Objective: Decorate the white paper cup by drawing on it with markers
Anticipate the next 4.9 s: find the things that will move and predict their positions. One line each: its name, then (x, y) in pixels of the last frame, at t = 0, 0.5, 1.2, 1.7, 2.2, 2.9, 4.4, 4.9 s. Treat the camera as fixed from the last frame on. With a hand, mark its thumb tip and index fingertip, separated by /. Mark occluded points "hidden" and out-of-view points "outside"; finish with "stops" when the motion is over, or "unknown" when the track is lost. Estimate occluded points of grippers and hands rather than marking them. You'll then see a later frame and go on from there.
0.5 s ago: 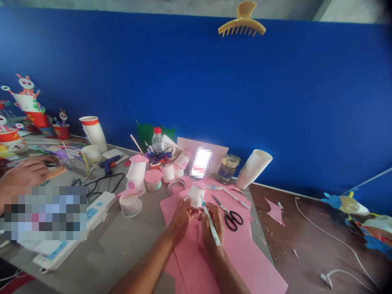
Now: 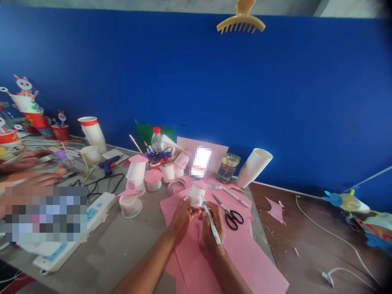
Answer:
white paper cup with pink roof: (197, 195) (196, 195) (202, 198) (203, 204) (197, 197) (196, 195) (196, 196) (193, 194)
left hand: (191, 196)/(196, 195) (190, 195)/(196, 196) (195, 199)/(203, 204) (204, 210)/(206, 210) (195, 200)/(201, 206) (193, 197)/(200, 205) (189, 195)/(202, 208) (184, 192)/(194, 205)

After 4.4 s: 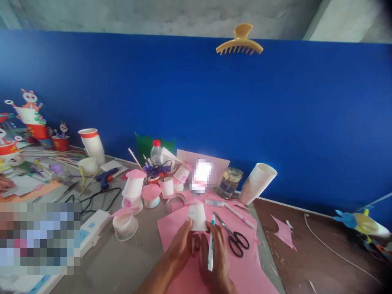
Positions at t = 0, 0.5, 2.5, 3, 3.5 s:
white paper cup with pink roof: (197, 216) (193, 214) (191, 223) (196, 216) (194, 213)
left hand: (189, 215)/(203, 231) (184, 211)/(195, 226) (181, 218)/(193, 232) (191, 213)/(194, 223) (191, 212)/(196, 223)
right hand: (205, 236)/(205, 223) (203, 241)/(209, 226) (200, 257)/(203, 236) (210, 235)/(208, 223) (210, 234)/(208, 228)

